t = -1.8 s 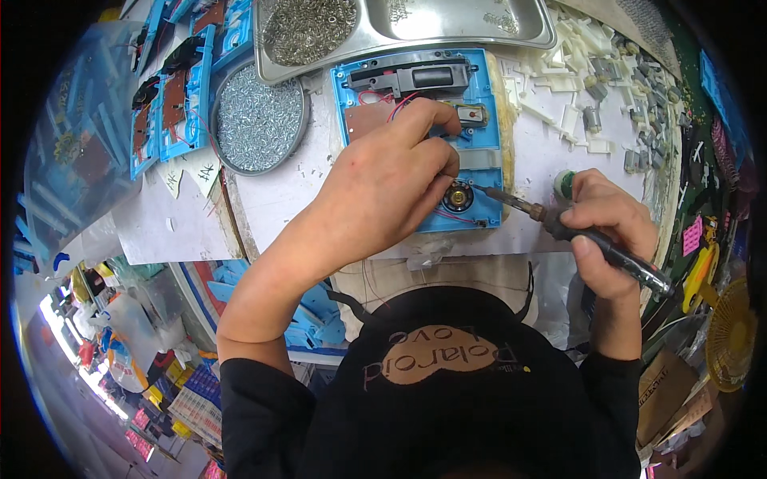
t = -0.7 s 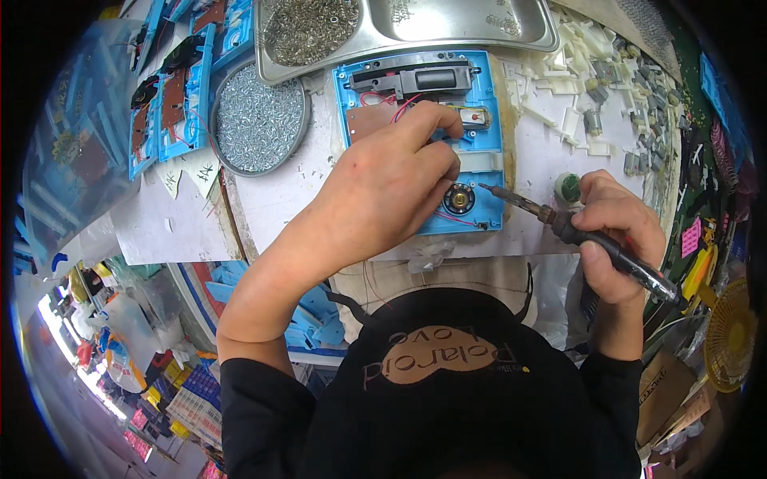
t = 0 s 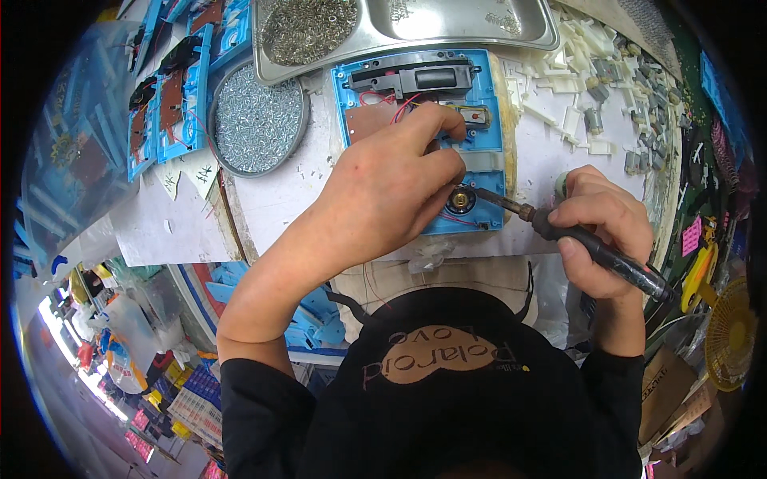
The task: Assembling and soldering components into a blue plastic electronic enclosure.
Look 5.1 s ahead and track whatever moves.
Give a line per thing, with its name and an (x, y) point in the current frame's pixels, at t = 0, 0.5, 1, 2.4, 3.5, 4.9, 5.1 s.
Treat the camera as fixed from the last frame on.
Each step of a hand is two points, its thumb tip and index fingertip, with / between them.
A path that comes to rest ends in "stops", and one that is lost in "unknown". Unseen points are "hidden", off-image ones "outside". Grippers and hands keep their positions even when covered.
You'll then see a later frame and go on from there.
black soldering iron: (570, 234) (583, 237) (686, 265) hidden hidden hidden hidden
left hand: (443, 186)/(449, 175) (443, 185)/(449, 177) (425, 198)/(443, 170) (409, 180)/(413, 168) (444, 140)/(457, 113) (458, 99)/(470, 86) (465, 91)/(489, 73)
right hand: (559, 242)/(559, 217) (574, 247)/(576, 220) (691, 273)/(691, 246) (481, 115)/(509, 118) (488, 120)/(500, 116) unknown

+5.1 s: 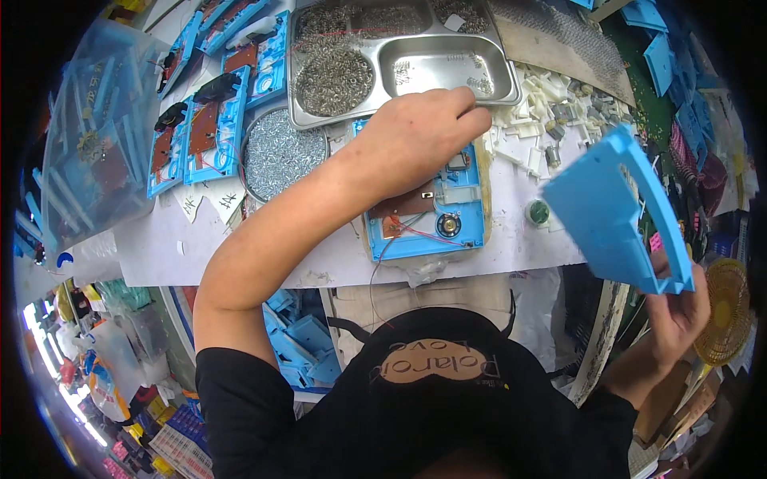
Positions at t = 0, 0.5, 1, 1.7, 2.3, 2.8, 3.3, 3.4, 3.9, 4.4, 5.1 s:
blue plastic enclosure cover: (617, 213) (393, 106) (426, 178) (416, 179) (421, 181) (424, 177) (414, 182) stops
left hand: (450, 141)/(467, 127) (383, 145)/(387, 121) (416, 211)/(362, 134) (394, 223)/(357, 172) (389, 264)/(366, 178) (330, 215)/(319, 172) (287, 177)/(284, 176) (288, 175)/(284, 175) (316, 183)/(315, 183) (366, 146)/(355, 148) (283, 178)/(275, 176)
right hand: (651, 289)/(674, 245) (518, 115)/(508, 71) (482, 219)/(489, 170) (473, 237)/(461, 172) (486, 239)/(460, 173) (491, 231)/(468, 175) (298, 149)/(298, 145) (297, 145)/(297, 142) (463, 104)/(463, 97) (430, 87)/(417, 71) (283, 136)/(283, 135)

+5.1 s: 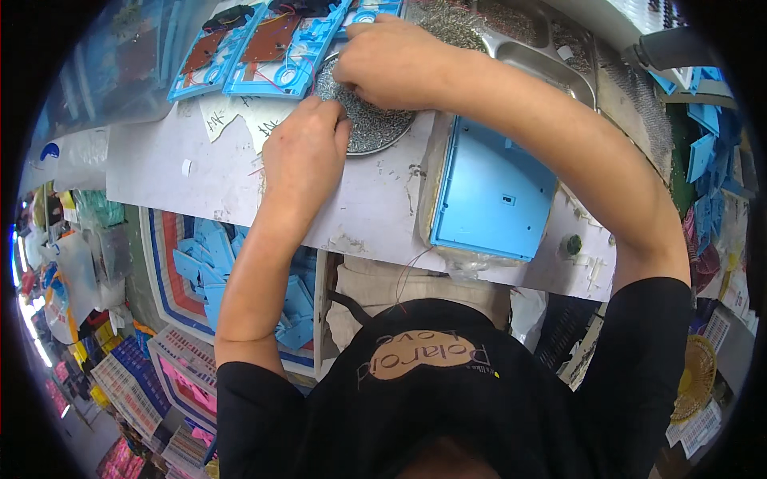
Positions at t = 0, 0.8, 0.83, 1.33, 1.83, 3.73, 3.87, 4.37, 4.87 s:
gray electric screwdriver: (677, 49) hidden hidden hidden hidden (673, 246) (665, 244) (667, 250) (656, 317)
left hand: (344, 124)/(335, 119) (472, 173)/(471, 167) (485, 188)/(485, 184) (529, 193)/(527, 188) (433, 166)/(443, 151) (488, 220)/(490, 206) (482, 217)/(485, 201) (368, 102)/(354, 102) (453, 193)/(439, 183)
right hand: (363, 81)/(363, 80) (573, 188)/(577, 180) (565, 194)/(568, 186) (561, 209)/(564, 200) (526, 237)/(531, 227) (663, 265)/(653, 189) (650, 271)/(640, 197) (649, 283)/(649, 213) (631, 330)/(641, 284)

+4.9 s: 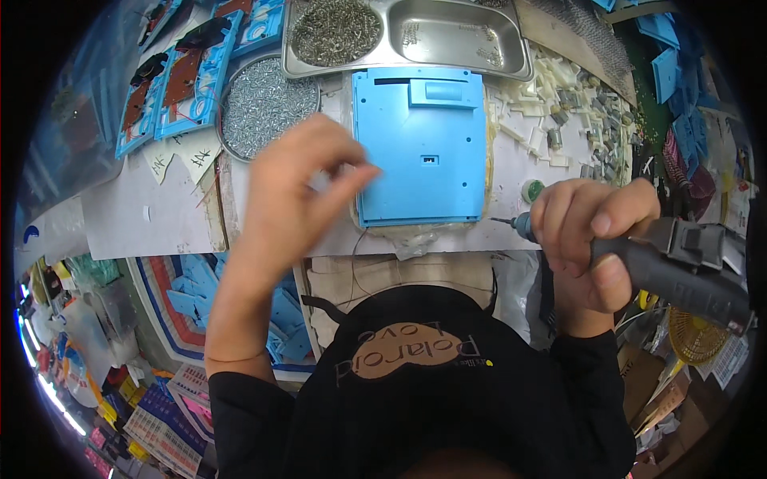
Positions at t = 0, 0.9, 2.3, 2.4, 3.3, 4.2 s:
gray electric screwdriver: (645, 256) (629, 272) (581, 32) (580, 33) (531, 108) outside
left hand: (367, 170)/(349, 165) (429, 201)/(437, 189) (429, 212)/(423, 205) (432, 214)/(425, 205) (396, 192)/(387, 182) (385, 183)/(361, 183)
right hand: (601, 282)/(605, 218) (528, 281)/(551, 258) (510, 24)/(522, 35) (501, 26)/(512, 32) (574, 214)/(520, 99) outside

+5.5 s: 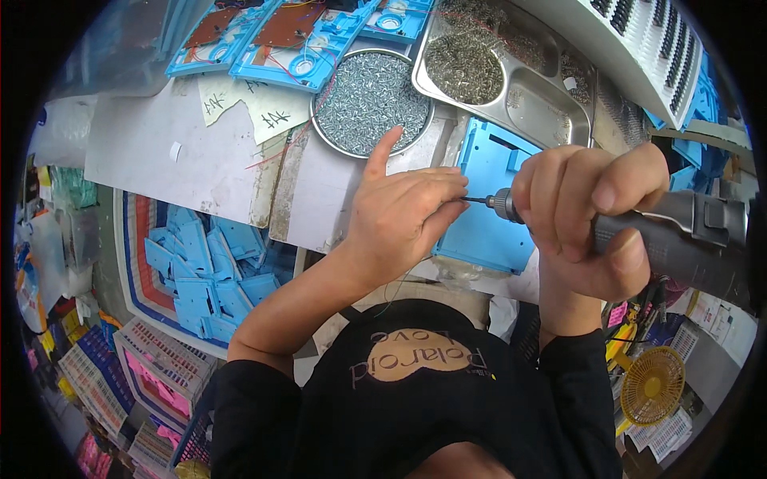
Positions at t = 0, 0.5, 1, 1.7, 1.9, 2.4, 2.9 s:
gray electric screwdriver: (641, 230) (600, 252) (578, 252) (602, 333) (599, 334) (552, 337) (654, 259)
left hand: (457, 207)/(458, 194) (377, 128)/(370, 121) (397, 143)/(385, 140) (437, 261)/(442, 250) (435, 266)/(447, 242) (421, 243)/(469, 208) (484, 237)/(514, 218)
right hand: (638, 252)/(606, 191) (527, 254)/(533, 211) (480, 257)/(498, 226) (586, 363)/(575, 296) (570, 349)/(562, 289) (459, 305)/(476, 282) (626, 231)/(631, 213)

